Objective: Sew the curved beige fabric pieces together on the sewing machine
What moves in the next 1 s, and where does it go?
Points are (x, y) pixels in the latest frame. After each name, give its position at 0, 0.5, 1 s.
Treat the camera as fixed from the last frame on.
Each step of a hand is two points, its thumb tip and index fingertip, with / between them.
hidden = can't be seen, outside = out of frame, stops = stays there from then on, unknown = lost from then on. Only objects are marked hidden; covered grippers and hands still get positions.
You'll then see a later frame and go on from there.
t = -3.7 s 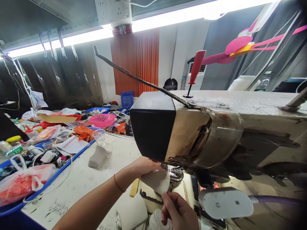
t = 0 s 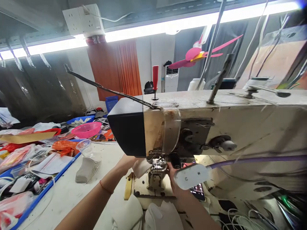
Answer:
curved beige fabric pair: hidden (126, 160) (135, 166)

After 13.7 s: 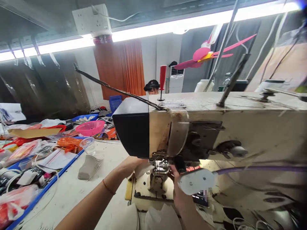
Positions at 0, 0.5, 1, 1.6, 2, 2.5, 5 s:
curved beige fabric pair: (143, 169) (130, 160) (135, 165) (135, 165) (135, 165) (135, 165) hidden
curved beige fabric piece: hidden hidden hidden (130, 216) (126, 220) (105, 189) (149, 192)
curved beige fabric piece: hidden hidden hidden (158, 225) outside (127, 229) (150, 194)
left hand: (148, 160)/(146, 163) (138, 150)/(135, 146) (132, 184)/(131, 179) (127, 224)/(129, 205) (126, 204)/(131, 202) (109, 179)/(112, 175) (155, 178)/(152, 180)

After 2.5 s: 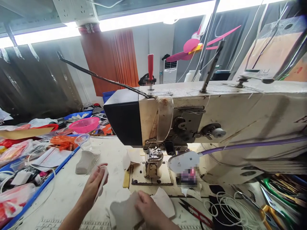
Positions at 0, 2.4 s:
curved beige fabric piece: (103, 180) (144, 177)
curved beige fabric piece: (126, 211) (145, 179)
left hand: (107, 170)/(110, 167) (149, 165)/(147, 167)

